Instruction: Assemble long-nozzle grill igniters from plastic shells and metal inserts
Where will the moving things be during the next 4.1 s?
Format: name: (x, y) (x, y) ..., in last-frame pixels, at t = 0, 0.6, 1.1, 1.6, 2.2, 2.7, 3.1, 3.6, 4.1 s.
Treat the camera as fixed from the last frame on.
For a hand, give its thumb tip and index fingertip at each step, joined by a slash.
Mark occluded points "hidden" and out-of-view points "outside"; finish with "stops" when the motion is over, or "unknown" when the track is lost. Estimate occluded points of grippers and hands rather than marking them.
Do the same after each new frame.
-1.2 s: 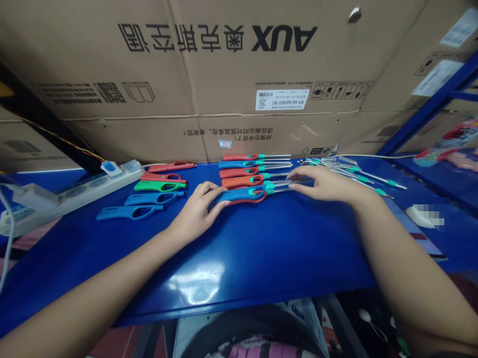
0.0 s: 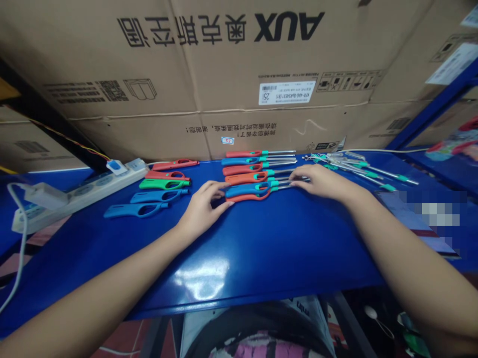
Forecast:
red plastic shell half: (174, 164) (174, 164) (174, 164) (184, 162) (205, 145) (252, 226) (252, 220) (257, 209) (264, 232)
red plastic shell half: (174, 166) (174, 166) (174, 166) (184, 164) (205, 147) (252, 228) (252, 223) (250, 220) (251, 217)
left hand: (232, 201)/(232, 187) (233, 202)/(232, 187) (230, 193)/(223, 176) (188, 167)/(183, 165) (200, 148)/(200, 146) (252, 232)/(254, 219) (245, 231)/(249, 216) (243, 228)/(252, 198) (243, 228)/(249, 210)
right hand: (291, 183)/(290, 185) (288, 187)/(288, 186) (289, 182)/(286, 179) (290, 178)/(285, 178) (283, 189)/(272, 180) (266, 223)/(266, 223) (273, 215)/(274, 213) (280, 205)/(283, 203) (291, 241)/(292, 230)

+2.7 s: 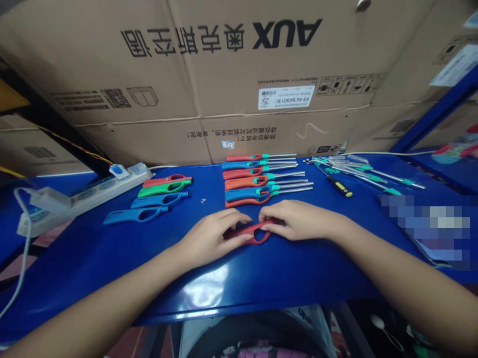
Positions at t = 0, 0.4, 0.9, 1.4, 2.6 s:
red plastic shell half: (250, 232) (250, 225) (255, 214) (263, 239) (258, 241)
red plastic shell half: (250, 235) (251, 229) (248, 226) (250, 223) (251, 218)
left hand: (251, 238)/(253, 225) (244, 237)/(248, 221) (243, 234)/(251, 203) (242, 234)/(248, 215) (247, 243)/(255, 227)
right hand: (265, 229)/(265, 229) (272, 221)/(274, 218) (280, 210)/(282, 208) (291, 248)/(292, 236) (276, 230)/(273, 226)

